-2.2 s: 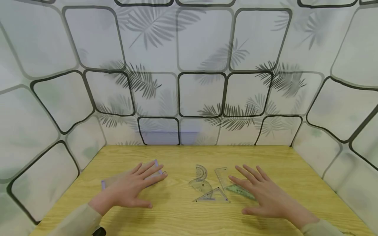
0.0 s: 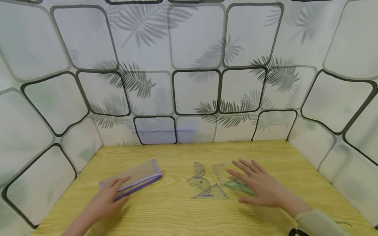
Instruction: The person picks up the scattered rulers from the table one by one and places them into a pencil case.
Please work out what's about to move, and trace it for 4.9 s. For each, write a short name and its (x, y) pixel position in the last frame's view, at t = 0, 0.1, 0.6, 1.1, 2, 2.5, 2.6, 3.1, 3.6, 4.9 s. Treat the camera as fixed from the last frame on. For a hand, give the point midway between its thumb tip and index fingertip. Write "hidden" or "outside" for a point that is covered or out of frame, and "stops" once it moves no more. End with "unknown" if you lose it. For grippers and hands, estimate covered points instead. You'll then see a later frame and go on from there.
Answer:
mesh pencil case with purple zipper: (132, 178) (132, 178) (132, 178) (132, 180) (133, 180) (133, 182) (134, 182) (136, 184) (138, 184) (142, 189)
left hand: (132, 186) (129, 187) (122, 192) (118, 193) (117, 194) (120, 195) (121, 195) (128, 194) (132, 194) (137, 194)
right hand: (232, 184) (231, 184) (230, 185) (230, 185) (231, 175) (232, 175) (232, 174) (231, 174) (232, 175) (233, 177)

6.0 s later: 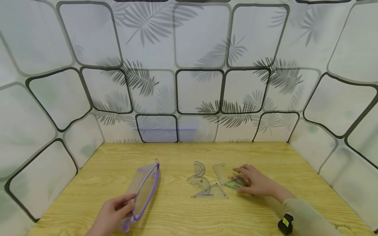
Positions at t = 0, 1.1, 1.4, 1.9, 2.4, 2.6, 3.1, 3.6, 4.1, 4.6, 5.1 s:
mesh pencil case with purple zipper: (141, 194) (142, 196) (143, 196) (145, 196) (144, 196) (145, 195) (145, 195) (146, 193) (146, 192) stops
green triangle ruler: (237, 184) (237, 184) (237, 184) (237, 184) (237, 184) (237, 183) (237, 184) (240, 184) (245, 187) (244, 186) (242, 183)
right hand: (234, 179) (233, 180) (234, 181) (234, 183) (234, 183) (234, 183) (236, 184) (237, 183) (242, 181) (243, 182) (243, 179)

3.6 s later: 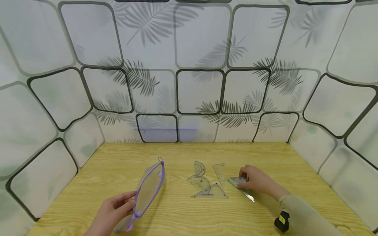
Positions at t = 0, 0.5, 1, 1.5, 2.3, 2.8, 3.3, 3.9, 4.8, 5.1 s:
mesh pencil case with purple zipper: (146, 193) (146, 192) (148, 192) (149, 192) (149, 192) (149, 192) (154, 192) (162, 190) stops
green triangle ruler: (240, 184) (245, 187) (244, 185) (242, 182) (233, 179) (220, 177) (207, 180) (197, 179) (185, 176) (179, 175)
left hand: (137, 196) (138, 195) (140, 196) (139, 196) (140, 197) (140, 196) (147, 196) (154, 195) (155, 195) (156, 193)
right hand: (237, 183) (241, 181) (243, 182) (243, 179) (234, 175) (222, 172) (211, 172) (200, 173) (188, 170) (184, 169)

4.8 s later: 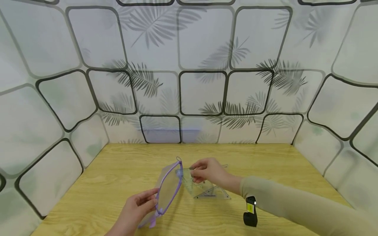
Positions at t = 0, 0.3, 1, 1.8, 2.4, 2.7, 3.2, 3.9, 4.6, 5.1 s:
green triangle ruler: (187, 177) (181, 176) (174, 178) (170, 185) (169, 184) stops
right hand: (191, 171) (187, 169) (179, 172) (178, 173) (182, 170) (184, 170) (191, 169) (200, 170) (217, 170) (228, 172)

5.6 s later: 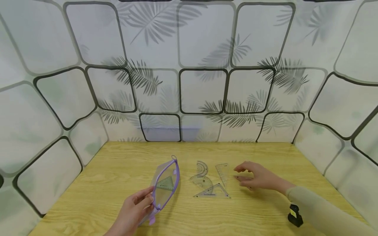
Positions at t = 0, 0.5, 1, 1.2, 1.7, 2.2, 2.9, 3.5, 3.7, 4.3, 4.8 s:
pink triangle ruler: (246, 179) (246, 179) (246, 179) (246, 179) (246, 179) (246, 179) (248, 181) (249, 181) (249, 183) stops
right hand: (236, 176) (241, 178) (244, 182) (244, 183) (245, 182) (245, 182) (246, 183) (248, 182) (248, 182) (252, 184) (254, 185)

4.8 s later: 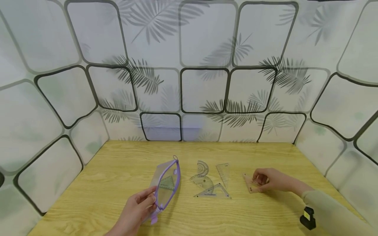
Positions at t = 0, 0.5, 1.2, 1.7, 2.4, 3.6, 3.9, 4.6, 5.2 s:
pink triangle ruler: (252, 185) (252, 184) (252, 185) (251, 184) (246, 183) (231, 176) (227, 174) (215, 172) (204, 175)
right hand: (254, 185) (257, 186) (256, 186) (256, 185) (250, 185) (236, 178) (232, 177) (221, 174) (210, 174)

